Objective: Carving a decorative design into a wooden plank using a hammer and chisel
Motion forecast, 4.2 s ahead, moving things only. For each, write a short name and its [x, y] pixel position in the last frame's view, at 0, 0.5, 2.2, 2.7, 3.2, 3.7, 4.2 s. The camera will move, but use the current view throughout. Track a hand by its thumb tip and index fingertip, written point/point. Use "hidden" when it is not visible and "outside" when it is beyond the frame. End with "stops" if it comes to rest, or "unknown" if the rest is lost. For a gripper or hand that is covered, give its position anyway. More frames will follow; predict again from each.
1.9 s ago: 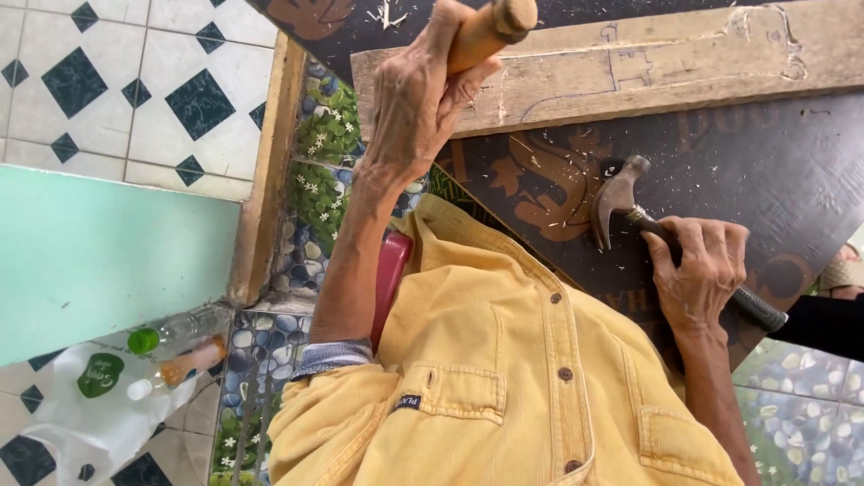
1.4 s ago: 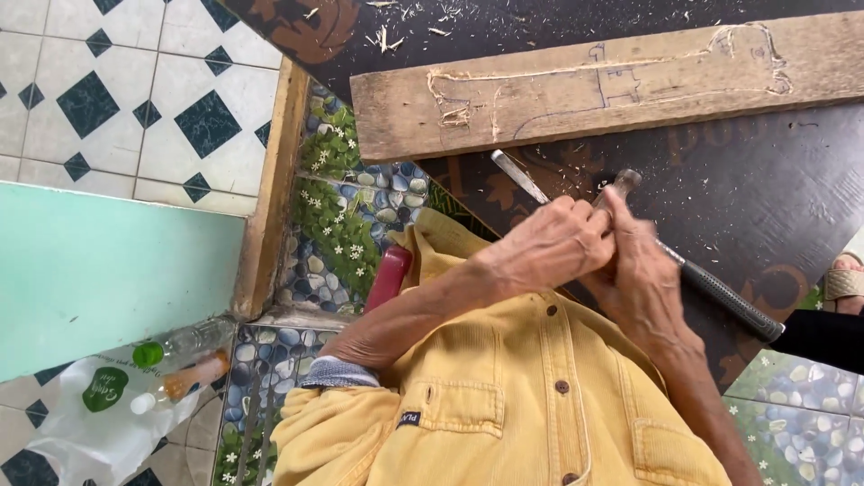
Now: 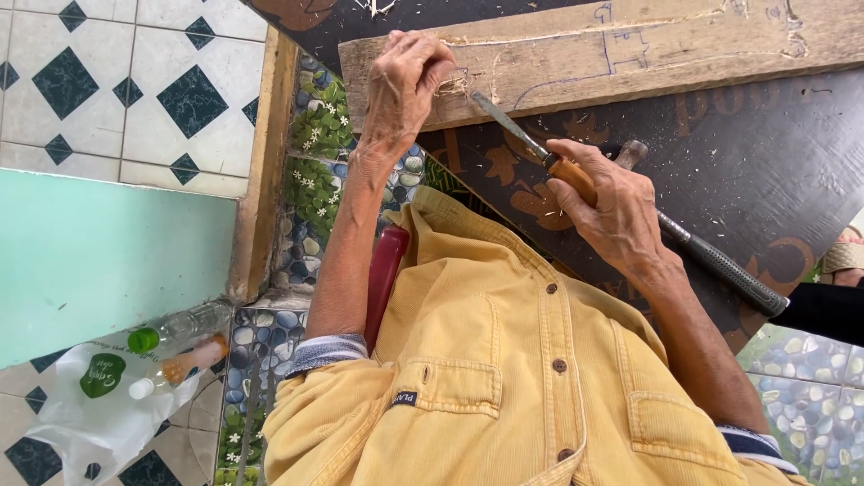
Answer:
chisel with orange wooden handle: [547, 158] [541, 156] hidden hidden [425, 71] [425, 71] [414, 30]
claw hammer with black grip: [686, 239] [686, 239] [686, 239] [686, 239] [686, 239] [672, 233] [648, 190]
left hand: [448, 54]/[445, 60] [387, 43]/[390, 28] [462, 66]/[460, 58] [431, 48]/[422, 27] [419, 44]/[413, 28] [423, 45]/[411, 28] [449, 40]/[447, 12]

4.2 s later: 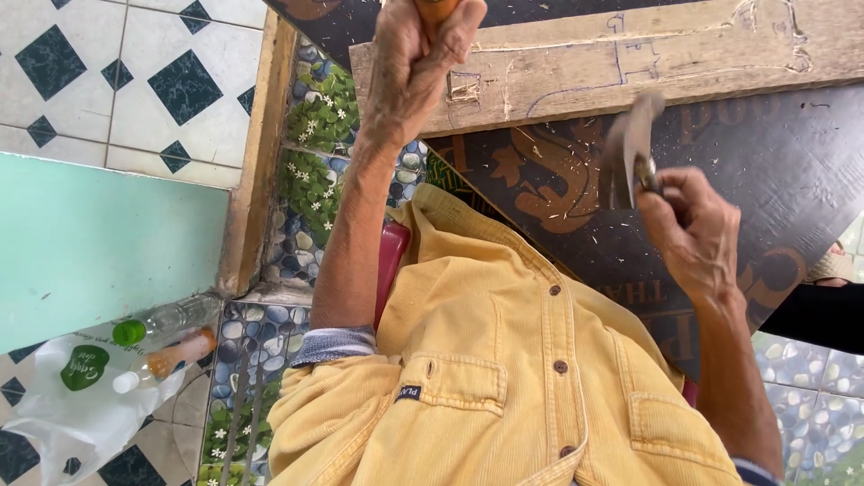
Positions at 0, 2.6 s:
claw hammer with black grip: [659, 189] [710, 39]
left hand: [472, 27]/outside [447, 25]/[451, 40]
right hand: [647, 191]/[652, 189] [730, 25]/[718, 62]

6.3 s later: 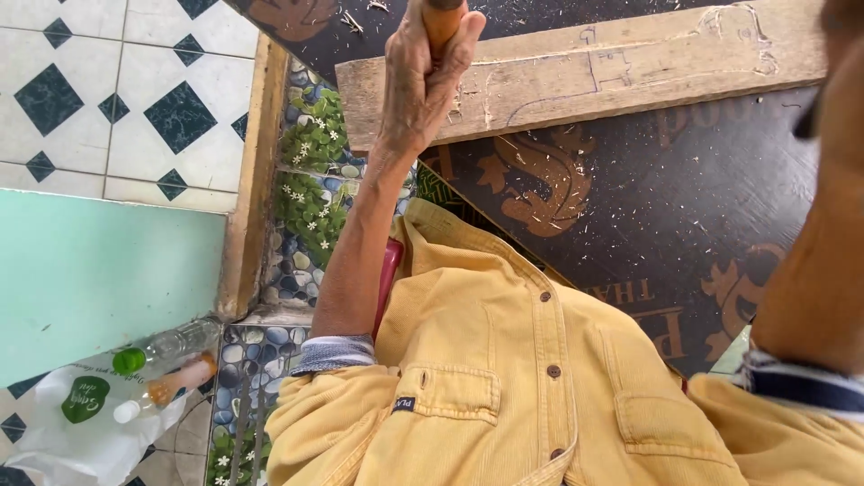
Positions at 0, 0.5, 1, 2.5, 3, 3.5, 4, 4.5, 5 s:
chisel with orange wooden handle: [440, 30] [432, 28] [434, 26] [577, 190] [556, 176] [545, 177] [534, 168] [545, 182] [542, 190]
claw hammer with black grip: [823, 88] [652, 61] hidden [677, 228] stops
left hand: [476, 29]/[461, 2] [461, 27]/[447, 18] [464, 35]/[457, 10] [577, 180]/[579, 178] [470, 98]/[462, 77] [442, 68]/[441, 73] [392, 66]/[389, 51] [394, 92]/[396, 77] [395, 91]/[397, 76]
right hand: [802, 56]/[855, 81] [636, 82]/[663, 87] [726, 67]/[743, 88] [607, 244]/[626, 182] [578, 208]/[583, 182] [567, 206]/[568, 182] [558, 201]/[557, 167] [568, 206]/[558, 175] [558, 215]/[551, 185]

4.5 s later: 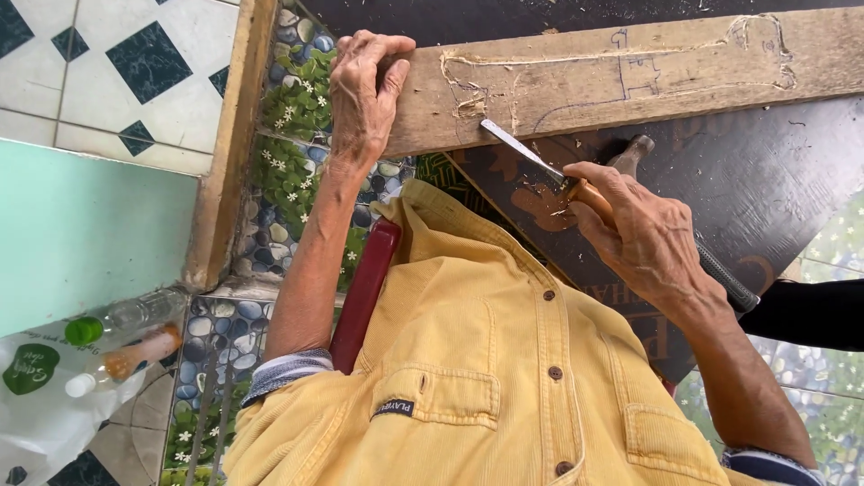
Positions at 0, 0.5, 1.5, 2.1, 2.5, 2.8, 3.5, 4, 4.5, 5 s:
chisel with orange wooden handle: [559, 178] [555, 187] [552, 173] [551, 179] [561, 150] [548, 163] [544, 169] [529, 186] [530, 183] [520, 169]
left hand: [404, 62]/[408, 47] [406, 62]/[410, 45] [404, 60]/[409, 47] [405, 59]/[410, 46] [406, 59]/[411, 47] [403, 56]/[391, 57] [402, 54]/[390, 61] [401, 54]/[392, 50] [402, 54]/[393, 47] [423, 60]/[419, 48]
right hand: [579, 206]/[573, 173] [569, 215]/[566, 182] [569, 192]/[559, 172] [562, 200]/[557, 174] [580, 172]/[571, 149] [566, 176]/[562, 160] [559, 192]/[555, 165] [533, 209]/[534, 181] [532, 203]/[534, 179] [528, 202]/[526, 168]

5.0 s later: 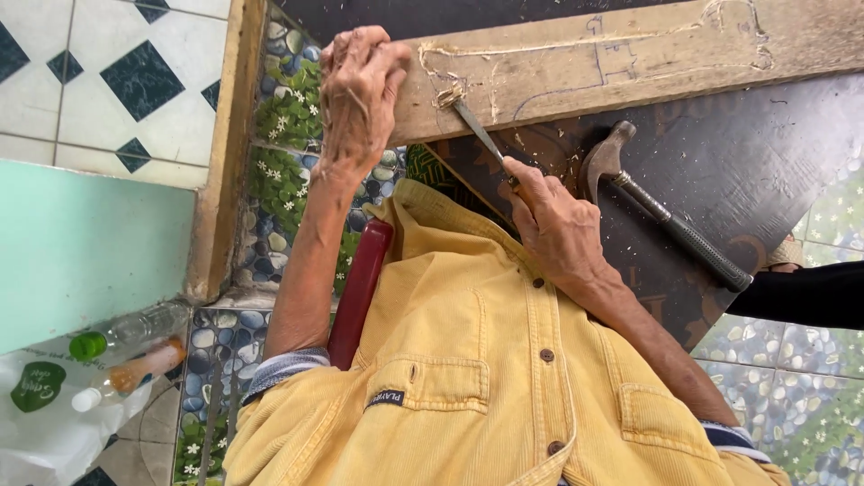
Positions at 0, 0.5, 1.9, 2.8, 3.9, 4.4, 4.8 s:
chisel with orange wooden handle: [504, 162] [558, 140] [527, 22] [541, 141] [514, 163] [513, 167] [556, 174]
left hand: [404, 62]/[399, 50] [466, 107]/[452, 86] [456, 81]/[447, 73] [376, 59]/[373, 27] [383, 60]/[379, 32] [379, 64]/[377, 35] [387, 69]/[383, 43]
right hand: [514, 194]/[509, 160] [562, 168]/[568, 132] [517, 29]/[534, 40] [547, 158]/[547, 127] [515, 179]/[516, 158] [515, 183]/[518, 166] [560, 194]/[562, 165]

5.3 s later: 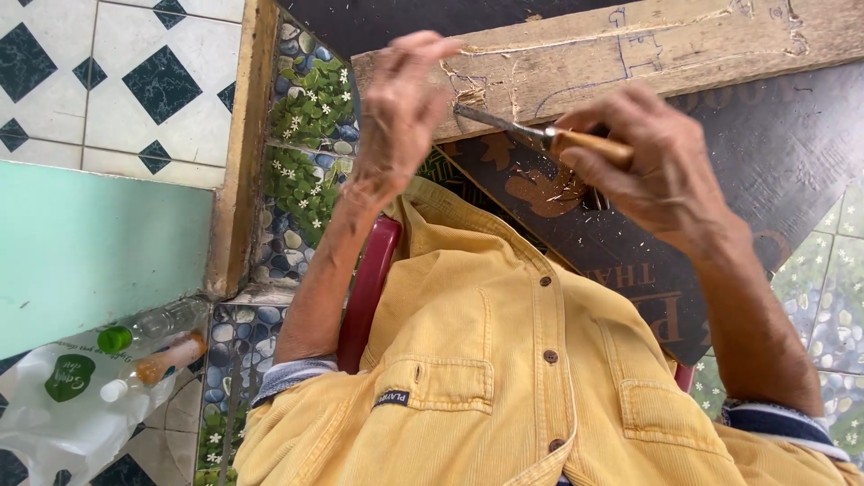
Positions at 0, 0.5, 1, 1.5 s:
chisel with orange wooden handle: [543, 136] [443, 42] [408, 44] [411, 51]
claw hammer with black grip: [597, 197] [597, 197] [677, 211] [678, 211]
left hand: [457, 96]/[455, 45] [476, 29]/outside outside [409, 4]/[409, 51]
right hand: [566, 152]/[570, 127] [599, 148]/[608, 104] [659, 194]/[674, 178] [661, 193]/[674, 178]

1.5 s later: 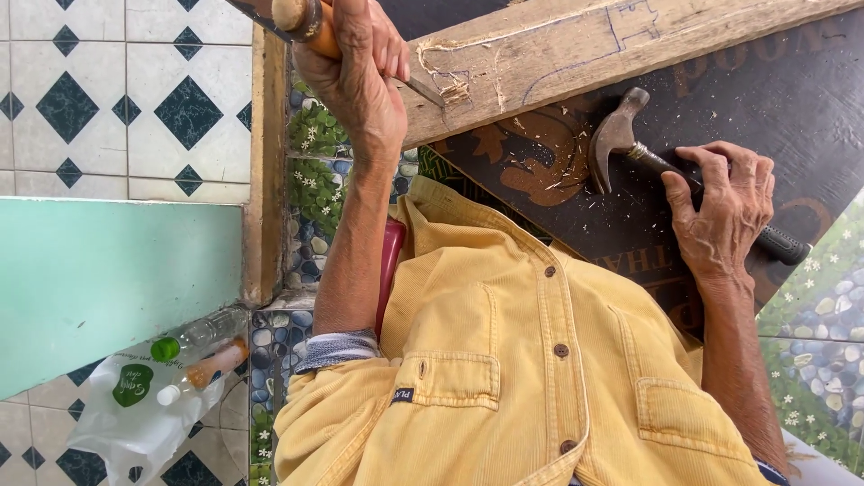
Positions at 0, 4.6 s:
chisel with orange wooden handle: [371, 57] [442, 14]
claw hammer with black grip: [691, 186] outside
left hand: [358, 12]/[373, 56] outside
right hand: [669, 169]/[685, 150] outside

